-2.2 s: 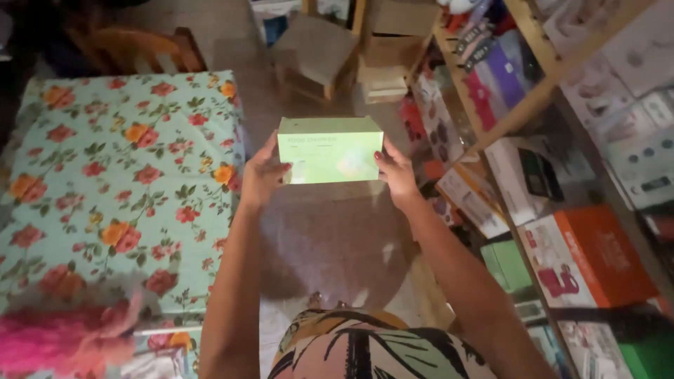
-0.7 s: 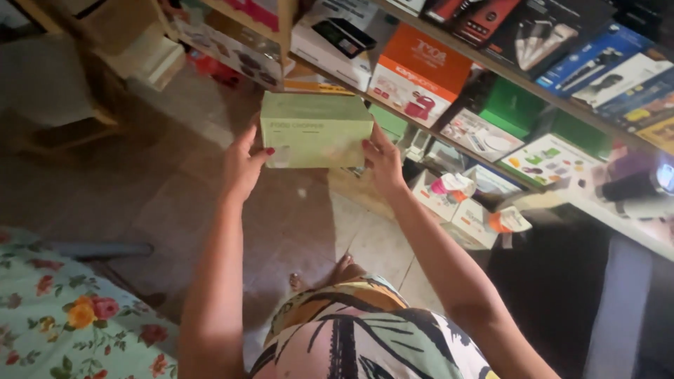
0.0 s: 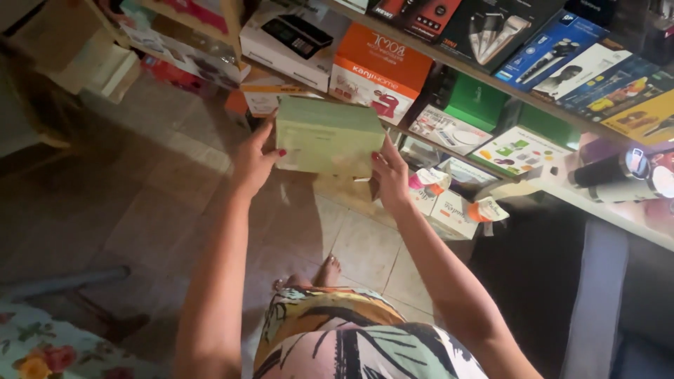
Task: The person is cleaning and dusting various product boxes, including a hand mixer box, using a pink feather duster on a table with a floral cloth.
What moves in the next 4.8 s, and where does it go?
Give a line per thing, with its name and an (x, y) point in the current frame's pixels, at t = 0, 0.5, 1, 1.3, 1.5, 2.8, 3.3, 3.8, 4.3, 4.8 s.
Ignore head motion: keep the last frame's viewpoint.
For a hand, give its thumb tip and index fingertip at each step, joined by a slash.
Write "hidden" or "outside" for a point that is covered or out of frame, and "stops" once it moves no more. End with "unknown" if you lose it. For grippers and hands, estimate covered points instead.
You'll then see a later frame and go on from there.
light green food chopper box: (330, 138) (349, 126) (349, 124) (352, 130) (353, 134) (359, 124) stops
left hand: (293, 149)/(279, 111) (319, 124)/(307, 97) (319, 110)/(317, 106) (325, 114)/(323, 114) (329, 118)/(326, 118) (340, 112)/(339, 109) (339, 106)/(340, 103) (341, 102)/(341, 98) (340, 103)/(341, 97) (362, 128)/(355, 123)
right hand: (369, 152)/(381, 126) (382, 145)/(397, 126) (378, 150)/(393, 136) (379, 158)/(392, 144) (379, 160)/(391, 148) (377, 138)/(386, 129) (375, 132)/(382, 121) (374, 128)/(381, 117) (376, 129)/(384, 118) (395, 136)/(406, 131)

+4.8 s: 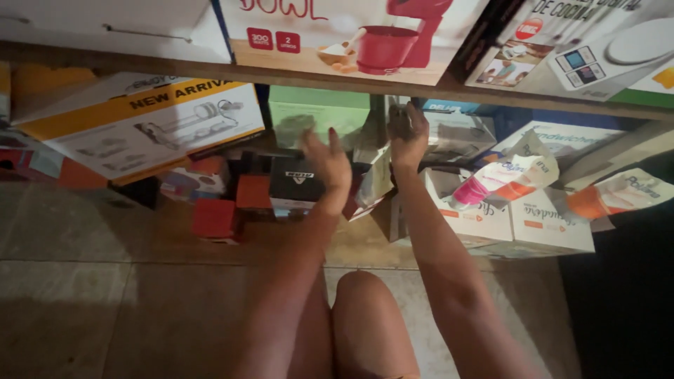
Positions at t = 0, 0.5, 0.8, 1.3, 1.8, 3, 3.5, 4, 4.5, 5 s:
long white hand mixer box: (399, 118) (403, 121) (401, 118) (409, 118) (413, 128) (395, 181) (370, 202) (347, 212) (318, 212) (296, 211)
left hand: (334, 128)/(315, 125) (389, 126)/(388, 133) (375, 119)/(380, 134) (369, 109)/(389, 122) (409, 101)/(389, 103) (396, 126)/(395, 113) (373, 146)/(354, 121) (340, 162)/(318, 135) (304, 171)/(288, 140) (280, 156)/(258, 139)
right hand: (400, 123)/(420, 105) (391, 134)/(421, 115) (386, 134)/(402, 134) (396, 122)/(410, 124) (408, 149)/(427, 142) (390, 256)/(418, 226) (388, 211)/(395, 187) (362, 195)/(365, 173) (338, 207)/(343, 182) (310, 191)/(311, 167)

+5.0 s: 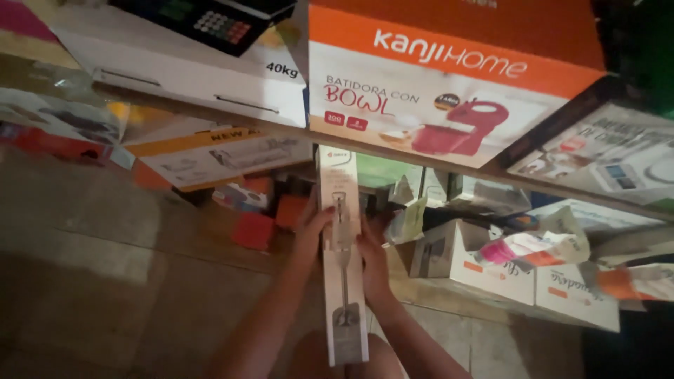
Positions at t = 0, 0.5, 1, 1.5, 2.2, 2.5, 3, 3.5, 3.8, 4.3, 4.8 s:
long white hand mixer box: (342, 253) (332, 290) (312, 338) hidden hidden hidden hidden hidden hidden hidden hidden
left hand: (336, 202)/(318, 181) (313, 235)/(284, 200) (249, 195)/(187, 136) unknown
right hand: (355, 236)/(358, 213) (351, 265)/(345, 232) (346, 278)/(335, 207) unknown

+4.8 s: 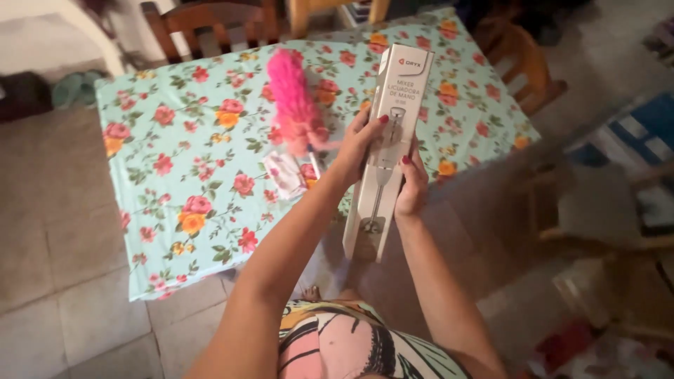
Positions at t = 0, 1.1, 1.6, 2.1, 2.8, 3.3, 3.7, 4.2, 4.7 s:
long white hand mixer box: (386, 153) (270, 152) (220, 147) (203, 138) (210, 127) (208, 130) (207, 130) (211, 137) (209, 138)
pink feather duster: (296, 105) (296, 105) (296, 105) (296, 105) (296, 105) (296, 105) (293, 100) (233, 67) (262, 55)
left hand: (390, 115)/(385, 102) (250, 114)/(243, 102) (199, 109)/(192, 94) (183, 99)/(180, 85) (193, 91)/(184, 78) (197, 105)/(180, 90) (204, 114)/(180, 90) (200, 123)/(188, 102) (200, 125)/(188, 100)
right hand: (400, 153)/(409, 128) (279, 147)/(277, 118) (233, 132)/(234, 105) (215, 130)/(213, 101) (221, 122)/(219, 94) (292, 158)/(296, 142) (308, 160)/(312, 147) (313, 67)/(319, 68) (347, 84)/(337, 73)

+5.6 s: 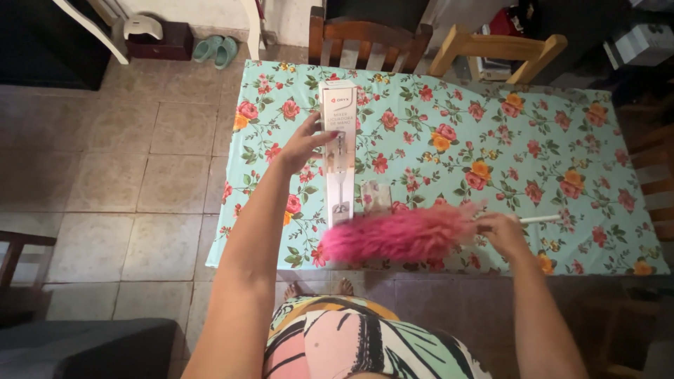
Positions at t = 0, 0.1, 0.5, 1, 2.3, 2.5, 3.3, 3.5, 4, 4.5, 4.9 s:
long white hand mixer box: (339, 154) (338, 153) (335, 154) (322, 148) (283, 183) (268, 192) (295, 186) (294, 185) (287, 162) (275, 165) (276, 167)
pink feather duster: (405, 234) (414, 216) (412, 176) (422, 208) (328, 173) (294, 176) (361, 158) (319, 141) (339, 147) (310, 130) (306, 156)
left hand: (339, 134)/(329, 110) (337, 134)/(327, 111) (332, 135)/(324, 109) (319, 138)/(304, 109) (273, 207)/(259, 175) (254, 189)/(249, 171) (280, 189)/(260, 164) (290, 202)/(275, 164) (266, 187)/(254, 144) (240, 188)/(231, 142) (262, 165)/(232, 148)
right hand: (481, 231)/(473, 229) (498, 226)/(485, 221) (493, 207)/(485, 204) (491, 243)/(493, 234) (376, 259)/(374, 253) (363, 263)/(354, 256) (409, 240)/(407, 236) (387, 234)/(384, 227) (375, 221)/(375, 215) (361, 226)/(359, 217) (365, 233)/(364, 224)

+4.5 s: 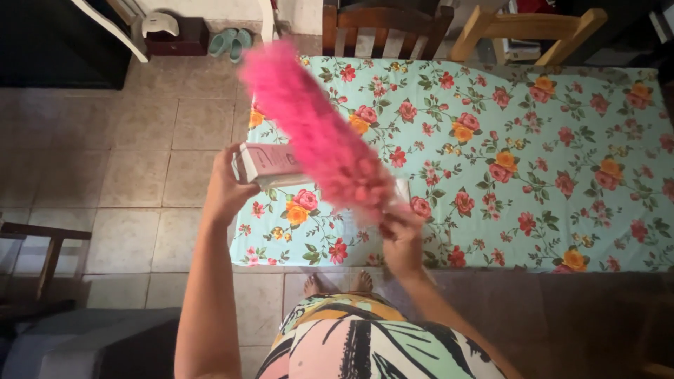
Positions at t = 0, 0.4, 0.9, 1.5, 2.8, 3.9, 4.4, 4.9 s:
long white hand mixer box: (286, 166) (287, 169) (309, 175) (297, 174) (328, 164) (349, 150) (367, 146) (384, 147)
pink feather duster: (319, 135) (318, 158) (384, 142) (335, 156) (405, 136) (420, 132) stops
folded white patterned cloth: (400, 193) (400, 193) (400, 193) (400, 193) (400, 193) (388, 184) (396, 181) (397, 187)
left hand: (253, 191)/(242, 145) (273, 169)/(243, 150) (282, 194)/(255, 141) (275, 194)/(243, 141) (289, 178)/(298, 116) (328, 161)/(341, 96) (363, 143)/(386, 65) (380, 135)/(430, 98)
right hand: (376, 225)/(374, 217) (381, 231)/(379, 222) (422, 213)/(420, 203) (390, 234)/(391, 229) (406, 196)/(412, 183) (384, 204)/(383, 188) (393, 178)/(414, 170) (395, 170)/(417, 168)

